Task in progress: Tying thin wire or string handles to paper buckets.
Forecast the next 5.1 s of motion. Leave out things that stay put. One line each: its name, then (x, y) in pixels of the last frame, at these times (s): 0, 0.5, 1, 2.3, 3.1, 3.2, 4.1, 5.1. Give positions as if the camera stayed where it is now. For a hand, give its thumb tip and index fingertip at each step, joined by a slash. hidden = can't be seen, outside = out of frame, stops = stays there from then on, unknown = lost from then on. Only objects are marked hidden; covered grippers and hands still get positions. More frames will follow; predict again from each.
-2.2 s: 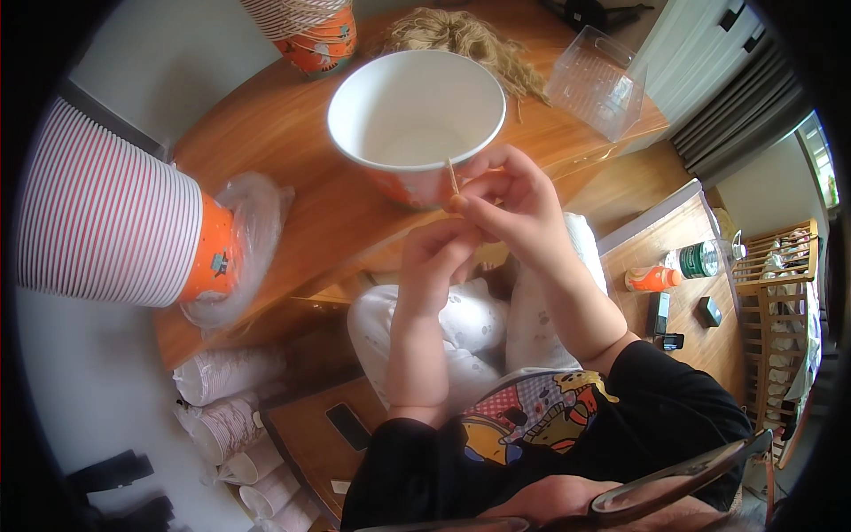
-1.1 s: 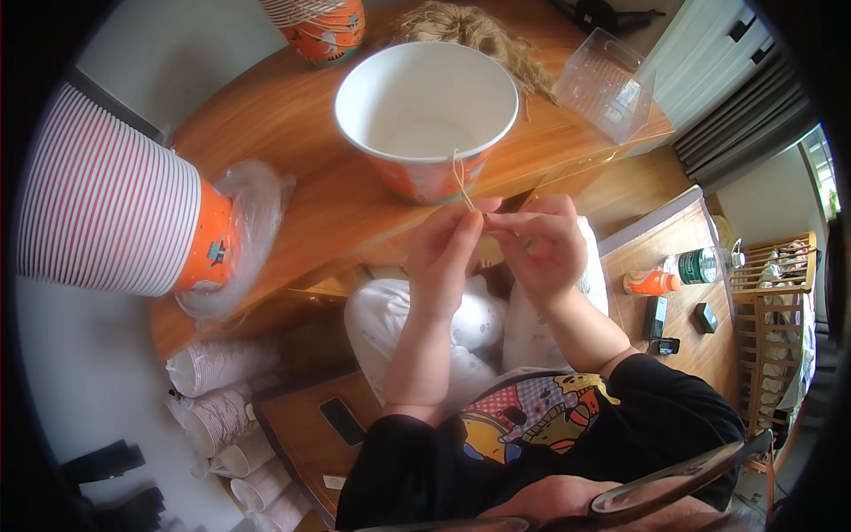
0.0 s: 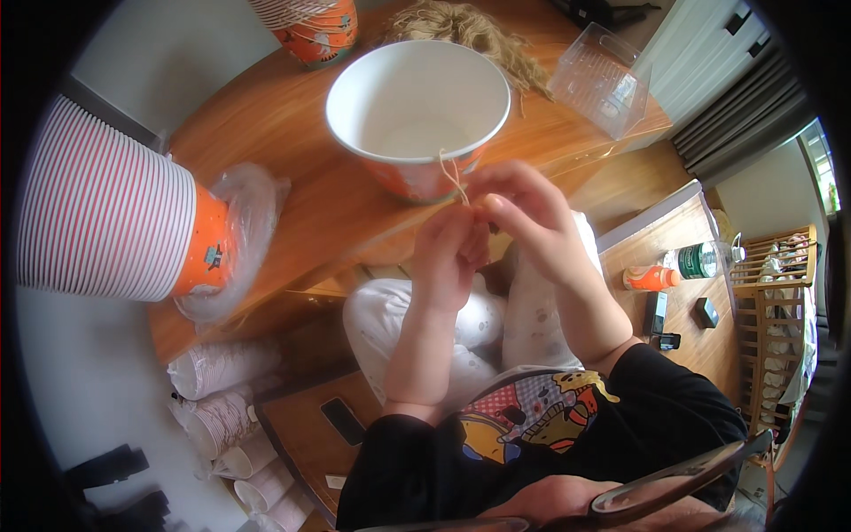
piece of tan twine: (463, 193) (465, 174) (467, 184) (473, 178) (479, 192) (482, 192) (465, 197) (465, 199)
left hand: (453, 201)/(476, 221) (469, 211)/(484, 222) (462, 209)/(492, 218) (475, 218)/(501, 225) (468, 213)/(494, 204) (472, 211)/(500, 204) (482, 218)/(481, 213) (481, 217)/(480, 218)
right hand: (490, 199)/(480, 185) (470, 185)/(467, 200) (484, 184)/(480, 179) (487, 184)/(484, 155) (508, 229)/(522, 211) (500, 227)/(514, 213) (509, 219)/(551, 210) (508, 222)/(558, 203)

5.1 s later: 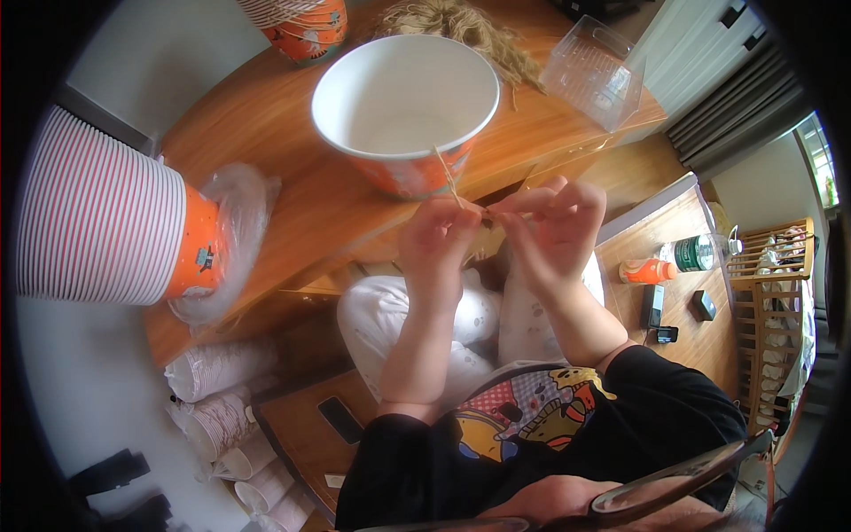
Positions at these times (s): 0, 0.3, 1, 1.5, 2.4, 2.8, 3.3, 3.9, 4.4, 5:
piece of tan twine: (455, 194) (451, 196) (468, 199) (466, 203) (463, 212) (469, 215) (475, 215) (480, 234) (483, 233) (492, 239)
left hand: (471, 212)/(471, 213) (468, 211)/(467, 215) (480, 217)/(480, 222) (457, 226)/(474, 223) (465, 246)/(475, 235) (469, 241)/(480, 235) (477, 238)/(495, 231) (455, 192)/(473, 194) (447, 174)/(458, 156) (444, 174)/(459, 154)
right hand: (499, 216)/(550, 196) (503, 214)/(554, 193) (498, 238)/(536, 206) (480, 264)/(491, 226) (473, 271)/(468, 261) (479, 285)/(471, 276) (487, 290)/(478, 281) (493, 308)/(482, 304) (516, 318)/(505, 316) (528, 324)/(518, 324)

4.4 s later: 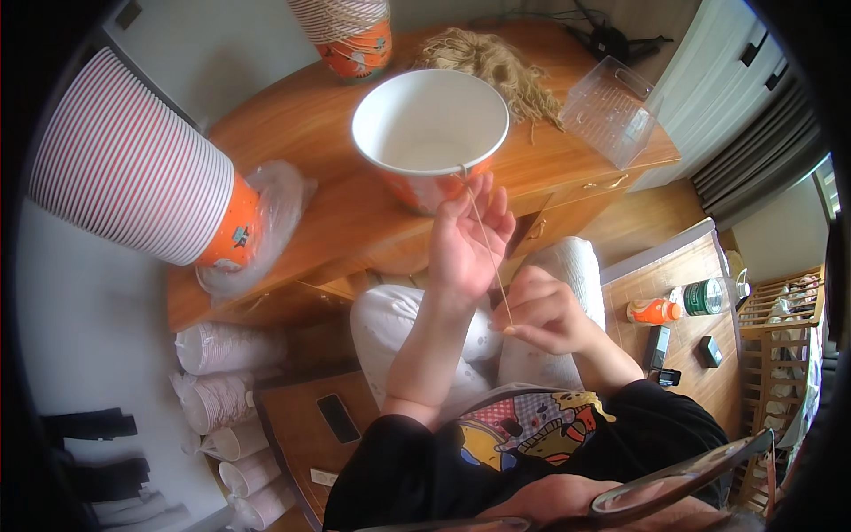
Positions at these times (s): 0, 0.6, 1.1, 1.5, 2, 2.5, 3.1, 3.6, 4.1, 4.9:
orange paper bucket with white interior: (431, 134) (431, 140) (436, 143) (430, 152) (439, 146) (459, 175) (549, 294) (542, 296) stops
piece of tan twine: (488, 249) (496, 256) (502, 249) (503, 262) (498, 272) (499, 288) (537, 366) (539, 370) hidden hidden
left hand: (462, 193)/(473, 178) (459, 193)/(473, 177) (463, 197)/(480, 188) (471, 200)/(481, 190) (465, 199)/(471, 191) (466, 253)/(475, 246) (534, 368)/(533, 357) (532, 373)/(533, 359) (540, 387)/(541, 379) (542, 381)/(542, 379)
right hand: (509, 330)/(499, 326) (521, 338)/(512, 336) (534, 324)/(530, 318) (534, 338)/(528, 334) (532, 356)/(525, 353) (542, 319)/(537, 302) (588, 241)/(581, 231) (585, 244)/(582, 234) (602, 248)/(596, 239) (600, 247)/(598, 240)

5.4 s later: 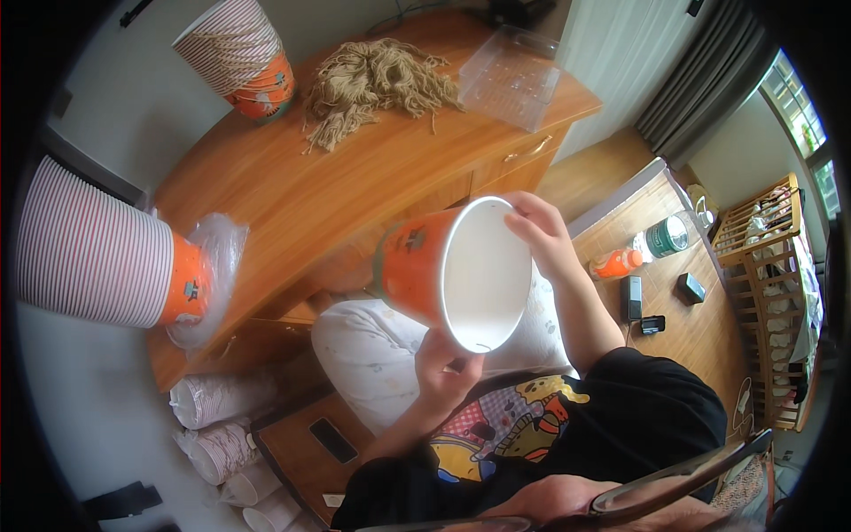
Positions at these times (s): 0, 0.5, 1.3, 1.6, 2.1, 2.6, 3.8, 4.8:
orange paper bucket with white interior: (459, 271) (463, 277) (461, 282) (470, 280) (470, 279) (429, 228) (442, 275) (360, 176)
piece of tan twine: (484, 346) (441, 348) hidden hidden hidden hidden (436, 221) (380, 141)
left hand: (478, 352)/(477, 341) (442, 354)/(444, 336) (439, 356)/(442, 351) (445, 349)/(452, 345) (444, 348)/(447, 346) (427, 318)/(436, 311) (380, 334)/(413, 308) (431, 297)/(429, 272)
right hand: (507, 216)/(492, 207) (542, 157)/(513, 156) (508, 73)/(506, 73) (505, 96)/(507, 95) (510, 90)/(510, 85) (495, 272)/(478, 262) (467, 163)/(475, 190) (429, 175)/(411, 184)

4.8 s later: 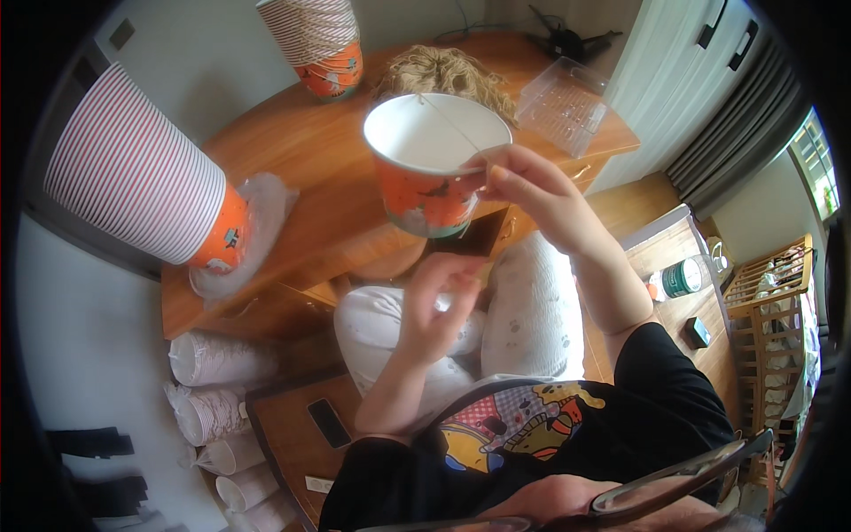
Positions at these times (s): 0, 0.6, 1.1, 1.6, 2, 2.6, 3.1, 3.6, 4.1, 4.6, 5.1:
piece of tan twine: (459, 133) (472, 136) (492, 140) (489, 133) (486, 132) (484, 131) (477, 129) stops
left hand: (472, 283)/(473, 261) (454, 198)/(474, 196) (434, 240)/(458, 248) (444, 235)/(451, 262) (455, 241)/(467, 243) (450, 241)/(455, 238) (432, 221)/(434, 235) (430, 219)/(436, 228) (428, 220)/(431, 230) (432, 217)/(436, 219) (430, 221)/(425, 222)
right hand: (497, 171)/(477, 176) (523, 160)/(499, 171) (532, 168)/(525, 180) (481, 235)/(502, 218) (468, 228)/(505, 218) (456, 219)/(505, 211) (464, 195)/(490, 201) (464, 196)/(489, 201) (464, 195)/(487, 202) (450, 201)/(441, 188) (455, 197)/(441, 164)

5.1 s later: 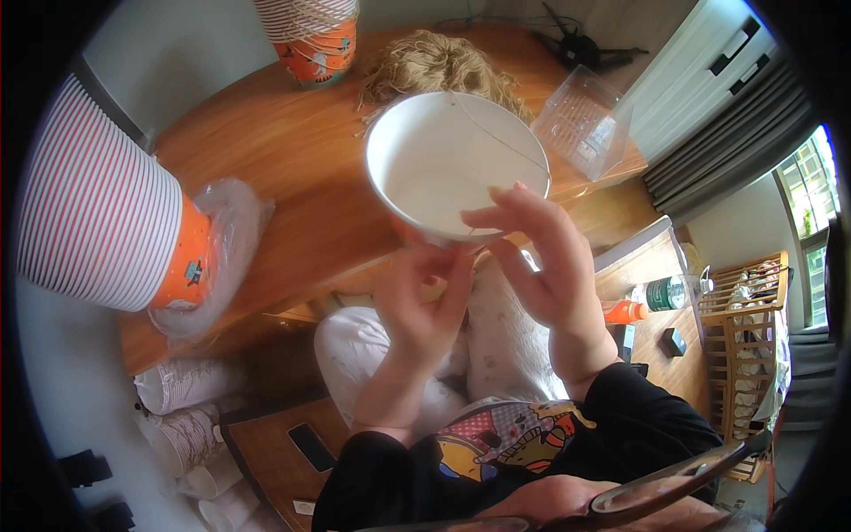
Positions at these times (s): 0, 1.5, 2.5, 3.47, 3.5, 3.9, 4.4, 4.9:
piece of tan twine: (521, 156) (531, 163) (521, 173) (516, 170) (516, 170) (516, 171) (515, 176) (489, 161)
left hand: (453, 259)/(445, 258) (470, 264)/(469, 254) (466, 261)/(464, 244) (468, 267)/(462, 245) (468, 267)/(462, 244) (463, 263)/(460, 246) (451, 261)/(444, 246) (430, 252)/(427, 247)
right hand: (499, 242)/(494, 205) (491, 274)/(509, 255) (490, 264)/(512, 233) (486, 262)/(502, 240) (484, 264)/(499, 242) (482, 267)/(493, 243) (468, 256)/(484, 240) (448, 254)/(448, 235)

